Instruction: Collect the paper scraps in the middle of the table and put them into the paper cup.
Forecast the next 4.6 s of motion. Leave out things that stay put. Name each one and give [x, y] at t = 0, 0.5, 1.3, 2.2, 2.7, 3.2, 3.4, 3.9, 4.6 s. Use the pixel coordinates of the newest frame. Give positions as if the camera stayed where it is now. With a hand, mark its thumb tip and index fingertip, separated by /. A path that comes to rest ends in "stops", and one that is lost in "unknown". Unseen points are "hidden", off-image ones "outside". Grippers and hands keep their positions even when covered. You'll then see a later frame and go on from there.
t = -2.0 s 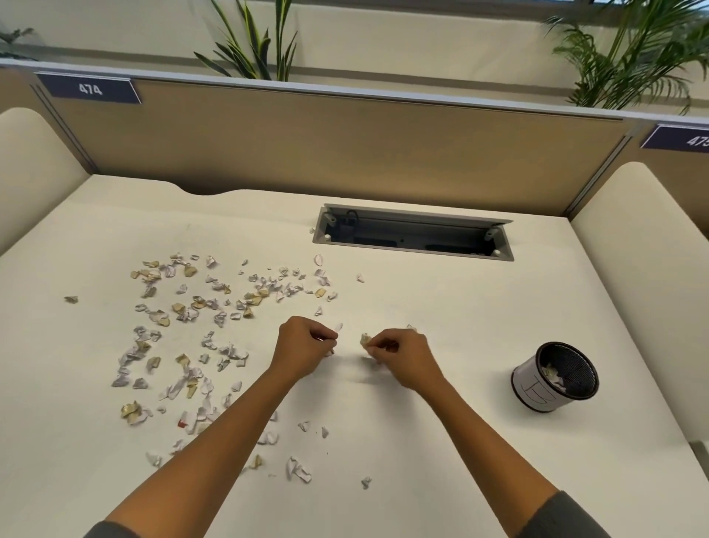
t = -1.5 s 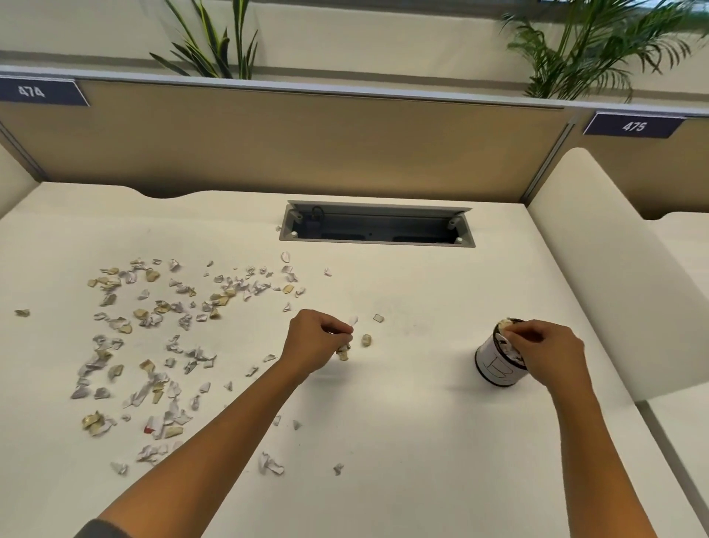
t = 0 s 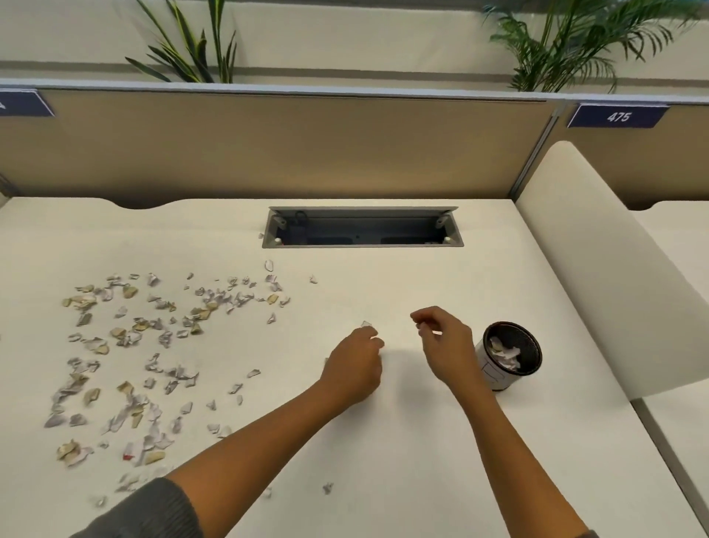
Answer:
handful of white and yellow paper scraps: hidden [324, 372] [219, 392] [111, 394] [99, 406] [135, 405] [129, 408] [134, 409] [161, 424]
left hand: [371, 354]/[377, 342] [306, 386]/[321, 365] [218, 392]/[223, 374] [97, 388]/[104, 379] [86, 398]/[93, 391] [114, 393]/[132, 379] [118, 392]/[123, 382] [126, 399]/[137, 389] [157, 411]/[170, 403]
right hand: [423, 329]/[408, 319] [339, 355]/[347, 334] [291, 391]/[287, 389] [128, 418]/[142, 364] [162, 415]/[165, 421] [108, 400]/[102, 397] [99, 396]/[96, 388] [208, 405]/[235, 365] [220, 441]/[222, 450]

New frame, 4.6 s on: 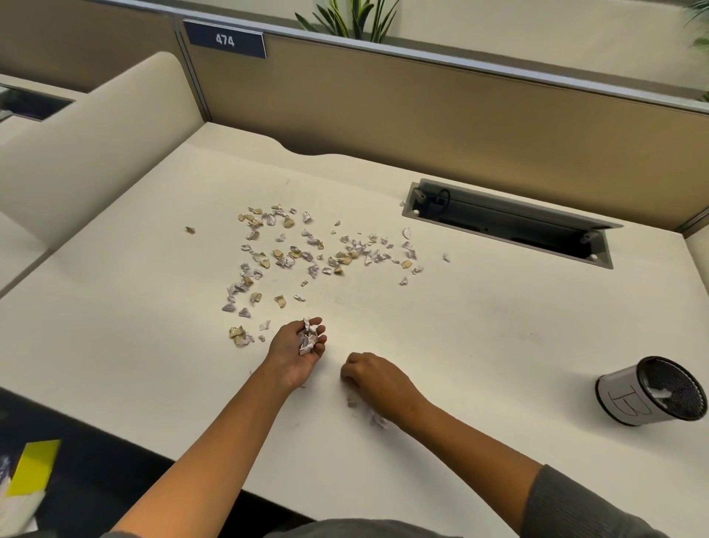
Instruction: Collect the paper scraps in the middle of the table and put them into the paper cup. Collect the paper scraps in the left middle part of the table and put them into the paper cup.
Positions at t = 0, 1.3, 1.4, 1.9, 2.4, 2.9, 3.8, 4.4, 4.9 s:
handful of white and yellow paper scraps: [307, 338] [482, 346] [515, 348] [704, 376] [659, 389] [659, 389] hidden hidden hidden
small bunch of paper scraps: hidden hidden hidden hidden [351, 254] [351, 254] [342, 257] [348, 275] [425, 291]
small bunch of paper scraps: hidden hidden hidden hidden [383, 253] [383, 253] [376, 250] [395, 273] [558, 312]
left hand: [310, 327]/[323, 324] [424, 307]/[437, 303] [427, 322]/[431, 308] [429, 349]/[427, 316] [426, 349]/[427, 317] [381, 311]/[385, 287] [337, 272]/[348, 275] [347, 281]/[354, 284] [429, 292]/[432, 296]
right hand: [355, 370]/[352, 377] [489, 330]/[487, 320] [530, 329]/[530, 319] outside/[707, 348] [707, 361]/[670, 365] [528, 299]/[517, 299] [367, 261]/[374, 239] [399, 278]/[391, 279] [541, 308]/[540, 305]

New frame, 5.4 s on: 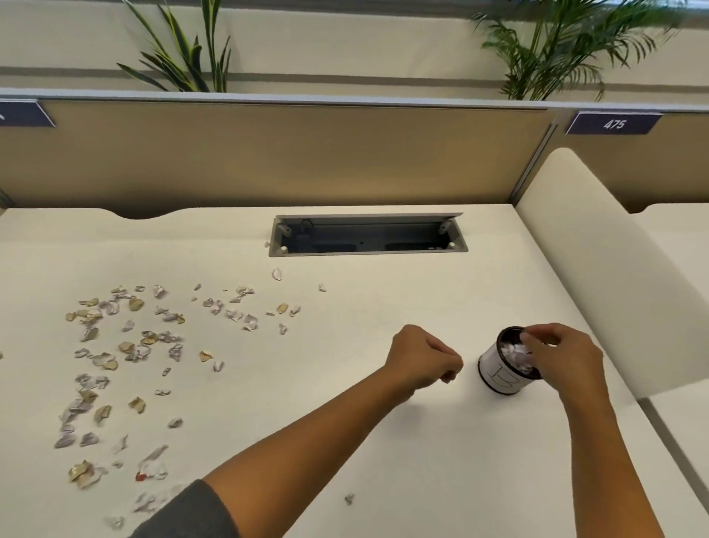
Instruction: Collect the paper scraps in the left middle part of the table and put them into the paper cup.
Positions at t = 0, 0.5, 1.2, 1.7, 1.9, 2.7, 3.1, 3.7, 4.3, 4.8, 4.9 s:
small bunch of paper scraps: [450, 367] [528, 354] hidden hidden hidden hidden hidden hidden hidden hidden hidden
handful of white paper scraps: hidden hidden hidden hidden hidden [222, 362] [205, 366] [212, 362] [189, 362] stops
left hand: [454, 370]/[458, 373] [528, 359]/[535, 356] [434, 343]/[456, 343] [240, 362]/[223, 332] [224, 374]/[227, 343] [221, 365]/[223, 353] [202, 369]/[208, 347] [211, 346]/[226, 343] [191, 350]/[197, 345] stops
right hand: [531, 333]/[527, 331] [567, 338]/[558, 331] [520, 321]/[510, 313] [380, 334]/[369, 329] [334, 332]/[323, 330] [256, 323]/[274, 299] [261, 344]/[244, 329] [209, 354]/[199, 355] [243, 292]/[264, 268] [210, 330]/[207, 303] [221, 330]/[211, 313]

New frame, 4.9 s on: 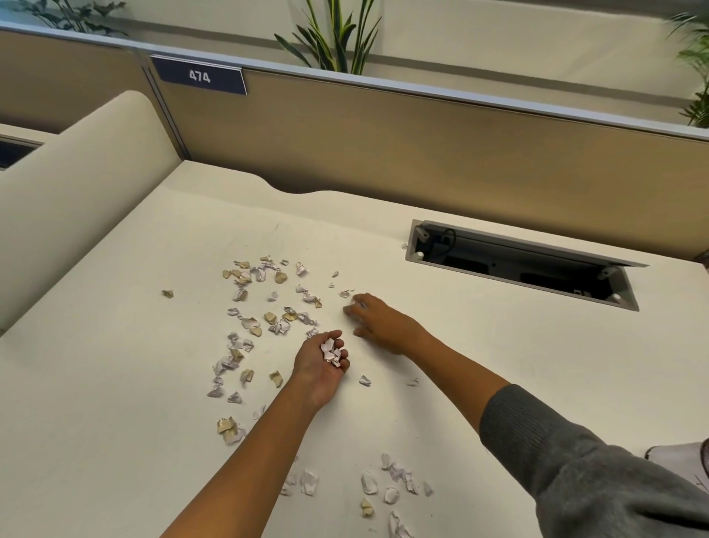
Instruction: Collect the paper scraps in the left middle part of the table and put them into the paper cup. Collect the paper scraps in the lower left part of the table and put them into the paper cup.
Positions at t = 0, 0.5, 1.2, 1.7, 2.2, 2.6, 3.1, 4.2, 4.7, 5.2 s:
handful of white paper scraps: [331, 352] [348, 367] [330, 375] [315, 382] [361, 384] [464, 410] [525, 444] outside stops
left hand: [333, 338]/[342, 336] [349, 354]/[360, 353] [327, 357]/[342, 355] [313, 363]/[327, 362] [359, 366]/[377, 368] [461, 381]/[494, 398] [506, 375]/[554, 401] [491, 437]/[472, 379] [482, 437]/[472, 384] [448, 457]/[452, 424]
right hand: [356, 327]/[348, 306] [386, 357]/[383, 356] [385, 384]/[421, 354] [352, 383]/[350, 352] [415, 411]/[407, 408] [481, 416]/[487, 416] [536, 426]/[542, 418] outside outside [545, 503]/[543, 490]

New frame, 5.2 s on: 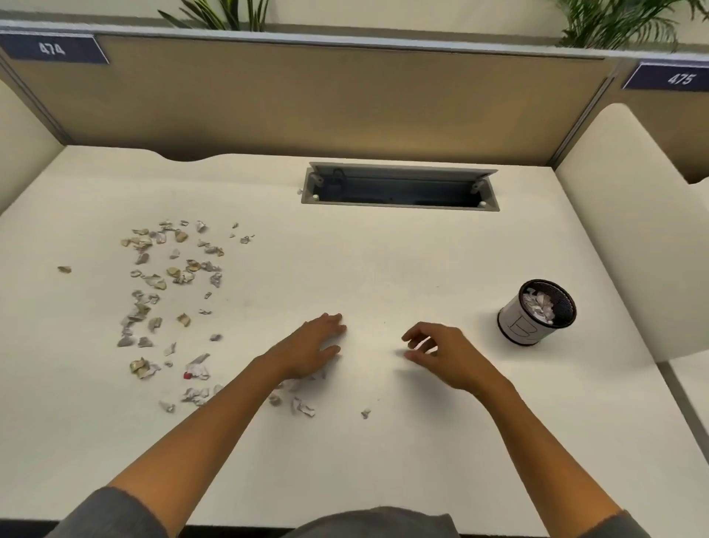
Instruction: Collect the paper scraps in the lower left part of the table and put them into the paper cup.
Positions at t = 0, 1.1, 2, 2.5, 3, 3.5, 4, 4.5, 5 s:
handful of crumpled white paper scraps: [300, 402] [300, 394] [274, 360] [284, 347] [302, 342] [299, 348] [302, 350] [304, 348] [296, 352]
left hand: [337, 344]/[343, 321] [270, 367]/[277, 369] [233, 342]/[233, 339] [269, 345]/[276, 336] [212, 402]/[235, 353] [209, 382]/[222, 383] [283, 328]/[293, 324] [192, 370]/[186, 363] [207, 460]/[207, 395]
right hand: [407, 353]/[405, 345] [299, 413]/[313, 388] [268, 362]/[262, 366] [268, 332]/[258, 332] [289, 327]/[280, 325] [285, 334]/[277, 333] [282, 336]/[271, 333] [287, 335]/[279, 331] [278, 339]/[269, 336]

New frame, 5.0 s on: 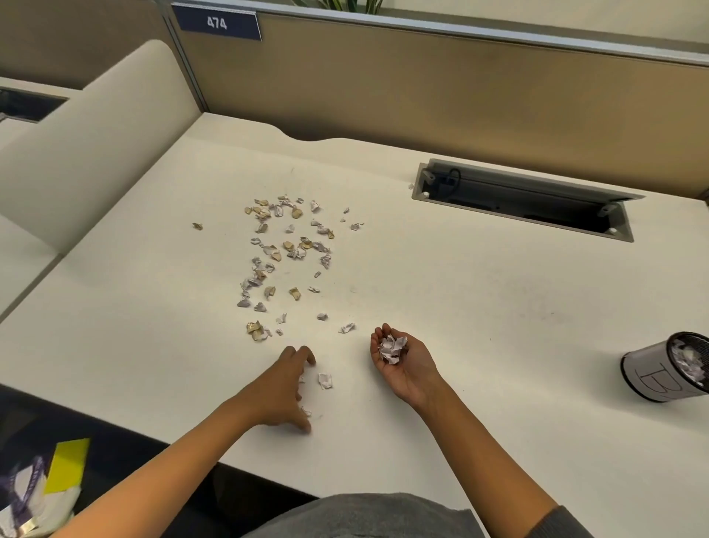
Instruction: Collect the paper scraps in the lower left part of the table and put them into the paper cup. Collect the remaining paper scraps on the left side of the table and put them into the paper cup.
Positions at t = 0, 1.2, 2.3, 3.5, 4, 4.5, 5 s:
handful of crumpled white paper scraps: [392, 348] [408, 351] [423, 349] [506, 343] outside [696, 359] hidden
left hand: [314, 435]/[316, 373] [332, 362]/[315, 315] [359, 316]/[349, 322] [442, 312]/[433, 287] [454, 340]/[431, 285] [453, 340]/[432, 285] [436, 341]/[427, 295]
right hand: [386, 334]/[380, 329] [402, 335]/[398, 332] [420, 331]/[415, 327] [519, 321]/[520, 317] outside outside [695, 340]/[697, 320]

